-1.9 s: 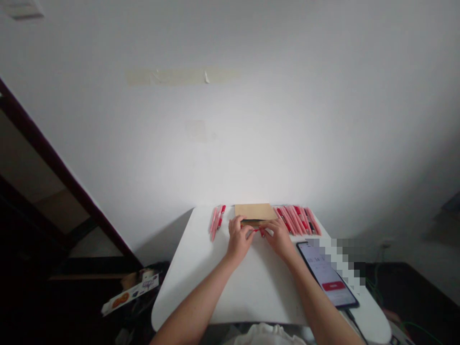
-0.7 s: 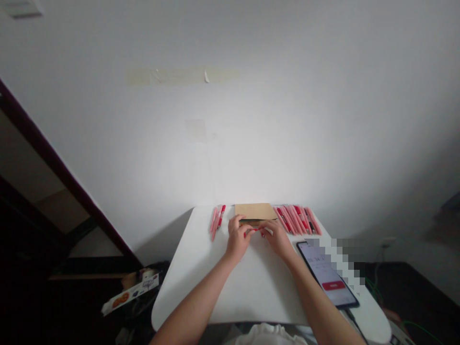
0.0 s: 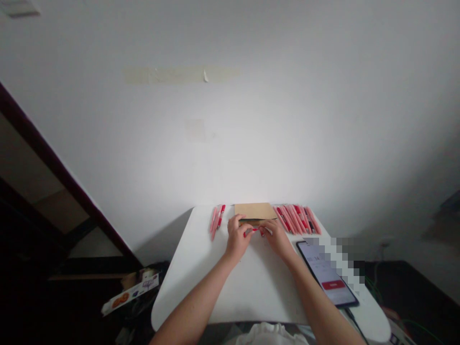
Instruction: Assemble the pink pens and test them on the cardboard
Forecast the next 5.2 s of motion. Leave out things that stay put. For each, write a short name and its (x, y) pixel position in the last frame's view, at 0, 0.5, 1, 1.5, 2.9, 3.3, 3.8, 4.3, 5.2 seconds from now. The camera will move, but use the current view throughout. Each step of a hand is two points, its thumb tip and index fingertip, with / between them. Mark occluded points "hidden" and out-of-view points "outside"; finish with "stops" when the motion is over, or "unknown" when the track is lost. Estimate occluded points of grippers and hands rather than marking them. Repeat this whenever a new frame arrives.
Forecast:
right hand: (261, 228)/(258, 231) (263, 226)/(257, 224) (265, 232)/(258, 232) (264, 238)/(261, 239) (267, 226)/(263, 225) (265, 227)/(261, 227) (264, 228)/(259, 227) (263, 229)/(259, 229) (266, 223)/(264, 224)

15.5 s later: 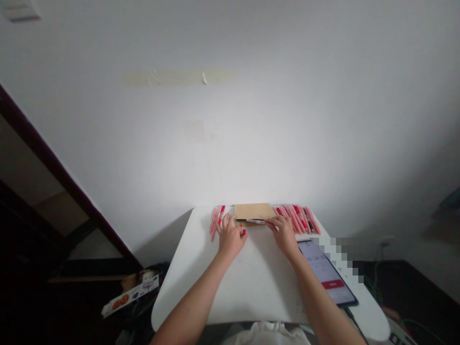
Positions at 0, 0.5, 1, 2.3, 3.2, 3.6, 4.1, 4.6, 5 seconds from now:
left hand: (245, 234)/(242, 237) (247, 234)/(244, 237) (244, 228)/(242, 228) (246, 229)/(244, 229) (245, 229)/(245, 227) (243, 230)/(241, 230) (241, 232)/(241, 234) (243, 233)/(243, 236) (244, 234)/(245, 235)

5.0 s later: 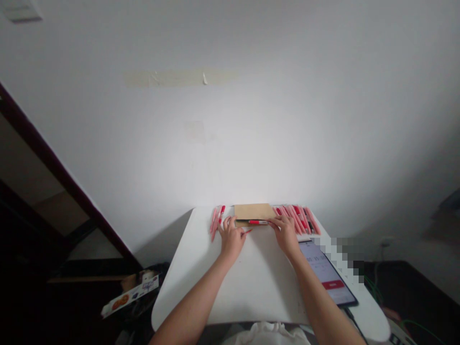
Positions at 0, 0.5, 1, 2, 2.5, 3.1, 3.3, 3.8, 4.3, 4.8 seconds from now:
left hand: (244, 234)/(245, 236) (240, 228)/(242, 227) (238, 227)/(240, 227) (239, 228)/(241, 229) (243, 229)/(245, 230) (240, 229)/(242, 225) (239, 227)/(241, 226) (243, 229)/(244, 225) stops

